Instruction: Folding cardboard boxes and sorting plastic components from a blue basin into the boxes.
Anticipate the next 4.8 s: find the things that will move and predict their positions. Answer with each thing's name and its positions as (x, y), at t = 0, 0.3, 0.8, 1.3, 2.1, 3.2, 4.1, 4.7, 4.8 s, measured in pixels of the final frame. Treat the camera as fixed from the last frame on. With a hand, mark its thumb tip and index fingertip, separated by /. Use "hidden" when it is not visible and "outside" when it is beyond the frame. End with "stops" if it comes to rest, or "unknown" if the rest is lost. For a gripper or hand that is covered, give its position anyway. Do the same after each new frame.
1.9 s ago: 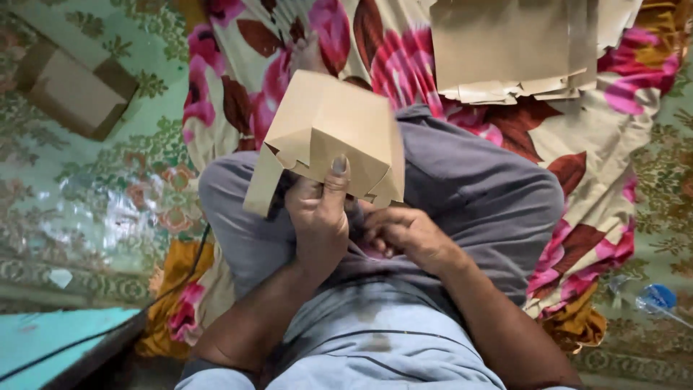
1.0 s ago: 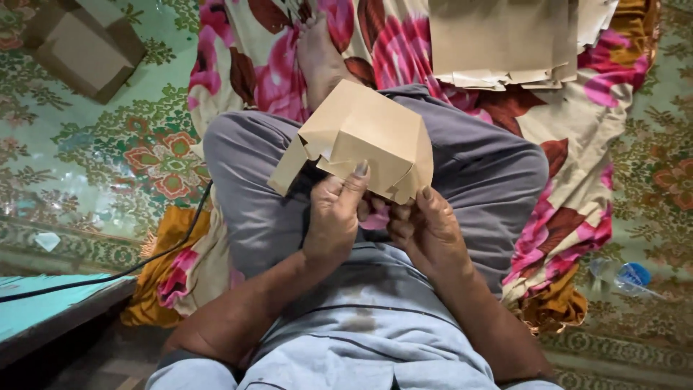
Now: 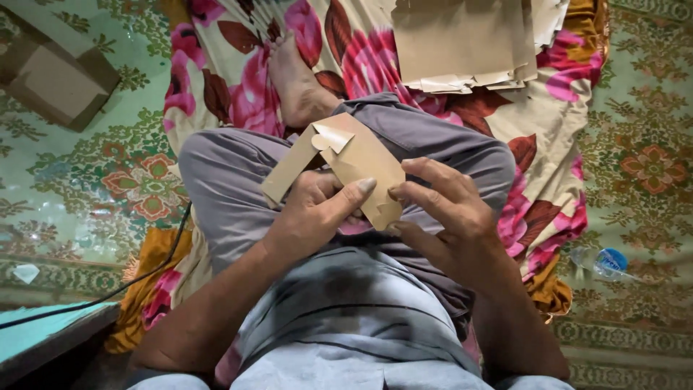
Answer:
partly folded brown cardboard clamshell box: (344, 165) (346, 160) (342, 158) (341, 158) (335, 155) (337, 150) (349, 147) (351, 150) (344, 146)
left hand: (372, 180)/(363, 212) (374, 182)/(365, 214) (369, 180)/(364, 211) (371, 184)/(361, 212) (359, 183)/(357, 212) (353, 174)/(358, 197) (353, 177)/(363, 187) (369, 188)/(369, 181) (360, 182)/(361, 177)
right hand: (389, 221)/(391, 192) (388, 219)/(393, 210) (387, 202)/(396, 209) (372, 219)/(380, 197) (377, 203)/(386, 210) (375, 187)/(382, 193) (383, 180)/(388, 182) (377, 184)/(386, 176) (387, 180)/(391, 176)

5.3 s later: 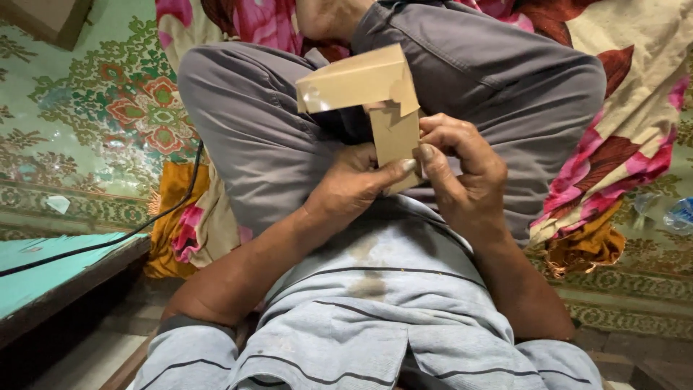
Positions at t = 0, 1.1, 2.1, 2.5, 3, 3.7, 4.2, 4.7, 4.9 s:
partly folded brown cardboard clamshell box: (375, 106) (397, 122) (417, 129) (420, 130) (441, 135) (417, 135) (388, 118) (396, 103) (393, 110)
left hand: (414, 163)/(410, 162) (341, 173)/(359, 146) (329, 151)/(353, 156) (337, 147)/(357, 149) (340, 120)/(355, 120) (394, 171)/(397, 128) (379, 133)/(393, 113) (389, 147)/(402, 111) (406, 177)/(426, 133)
right hand: (421, 144)/(421, 143) (506, 102)/(460, 108) (512, 119)/(497, 113) (507, 126)/(494, 123) (520, 141)/(502, 133) (398, 181)/(424, 187) (394, 179)/(407, 181) (406, 170)/(409, 159) (419, 179)/(418, 162)

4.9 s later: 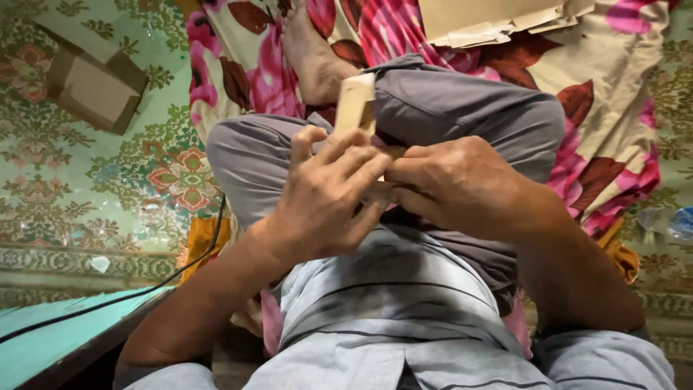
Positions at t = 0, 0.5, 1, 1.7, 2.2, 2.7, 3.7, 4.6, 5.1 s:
partly folded brown cardboard clamshell box: (362, 143) (381, 173) (373, 167) (361, 168) (357, 164) (350, 158) (345, 161) (350, 168) (355, 168)
left hand: (383, 198)/(391, 157) (366, 178)/(362, 187) (361, 170)/(353, 176) (365, 169)/(358, 179) (370, 167)/(367, 178) (374, 162)/(370, 167) (375, 169)/(381, 171) (379, 163)/(382, 171) (383, 169)/(384, 176)
right hand: (396, 198)/(393, 183) (438, 145)/(421, 137) (420, 160)/(414, 145) (417, 173)/(416, 161) (395, 166)/(405, 147) (399, 168)/(404, 162) (399, 173)/(395, 173) (407, 160)/(393, 167) (408, 164)/(401, 166)

